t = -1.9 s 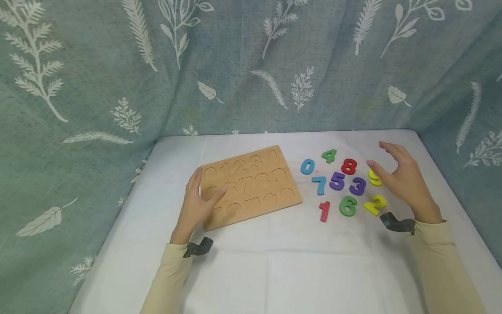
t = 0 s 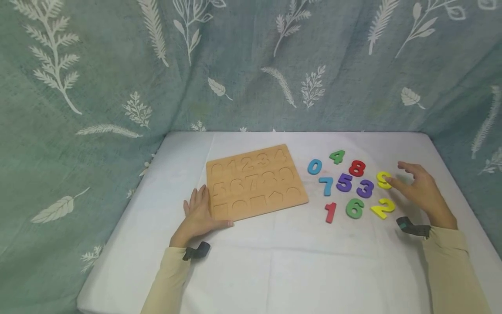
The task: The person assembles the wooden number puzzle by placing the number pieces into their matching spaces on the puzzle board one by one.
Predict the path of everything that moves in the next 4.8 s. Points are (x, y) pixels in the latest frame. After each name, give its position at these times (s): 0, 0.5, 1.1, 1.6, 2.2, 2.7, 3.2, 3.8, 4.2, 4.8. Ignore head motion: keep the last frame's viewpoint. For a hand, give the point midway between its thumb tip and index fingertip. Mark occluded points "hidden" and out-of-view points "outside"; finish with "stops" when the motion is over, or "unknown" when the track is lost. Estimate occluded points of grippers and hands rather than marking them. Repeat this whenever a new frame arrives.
yellow wooden number 9: (384, 180) (384, 180) (386, 179) (386, 179) (380, 175) (360, 166) (343, 161) (326, 160) (314, 161) (298, 163)
right hand: (383, 170) (378, 176) (375, 179) (373, 181) (367, 178) (346, 169) (332, 164) (315, 162) (302, 162) (286, 164)

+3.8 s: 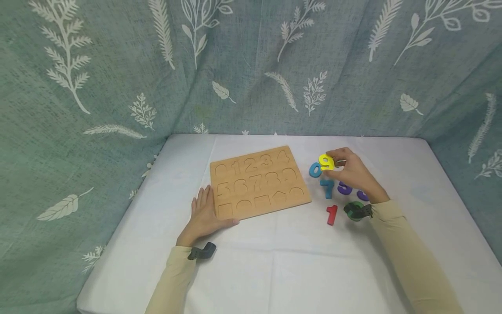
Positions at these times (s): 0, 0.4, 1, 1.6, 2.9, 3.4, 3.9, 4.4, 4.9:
yellow wooden number 9: (327, 162) (315, 163) (299, 165) (292, 170) (289, 173) stops
right hand: (316, 164) (303, 164) (288, 166) (280, 172) (278, 174) (277, 174) (279, 172) (292, 161) (314, 158)

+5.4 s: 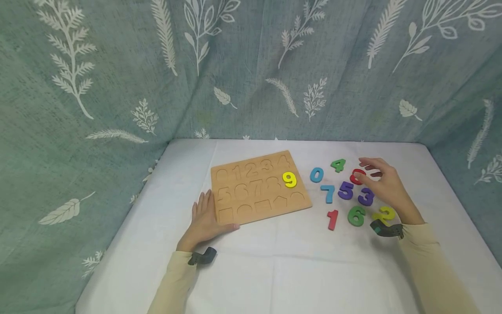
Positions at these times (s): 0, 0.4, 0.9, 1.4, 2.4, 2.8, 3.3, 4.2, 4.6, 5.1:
purple wooden number 3: (366, 196) (366, 196) (366, 196) (366, 196) (366, 195) (367, 195) (367, 189) (345, 174) (336, 169) (323, 164)
right hand: (347, 166) (362, 173) (365, 184) (361, 195) (356, 197) (356, 197) (355, 192) (335, 175) (325, 170) (313, 166)

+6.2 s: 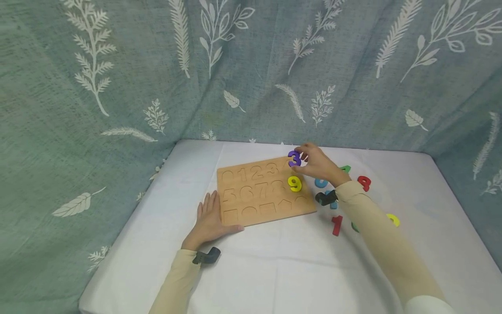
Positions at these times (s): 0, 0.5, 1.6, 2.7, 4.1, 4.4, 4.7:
purple wooden number 3: (295, 159) (285, 159) (276, 165) (273, 167) stops
right hand: (283, 160) (274, 160) (264, 165) (261, 168) (275, 157) (290, 151) (310, 151)

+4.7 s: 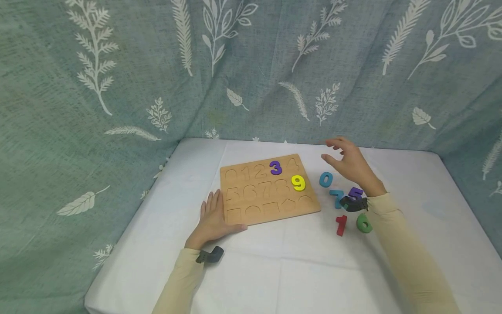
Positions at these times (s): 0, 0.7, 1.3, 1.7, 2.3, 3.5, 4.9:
red wooden number 8: (368, 182) (368, 182) (368, 182) (368, 182) (369, 182) (370, 181) (355, 175)
right hand: (314, 150) (364, 156) (373, 165) (368, 171) (361, 180) (358, 182) (343, 175)

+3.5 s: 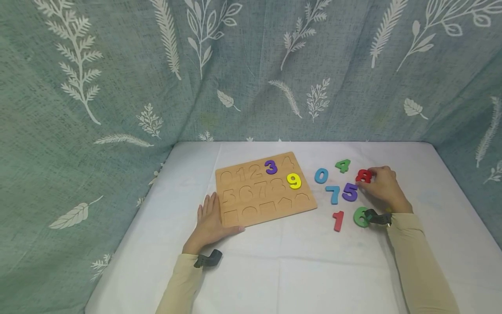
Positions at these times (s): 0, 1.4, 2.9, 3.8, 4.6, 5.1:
red wooden number 8: (364, 176) (348, 171) (299, 167) (279, 178) (275, 185) (276, 186)
right hand: (353, 177) (337, 171) (289, 169) (268, 178) (265, 186) (265, 186)

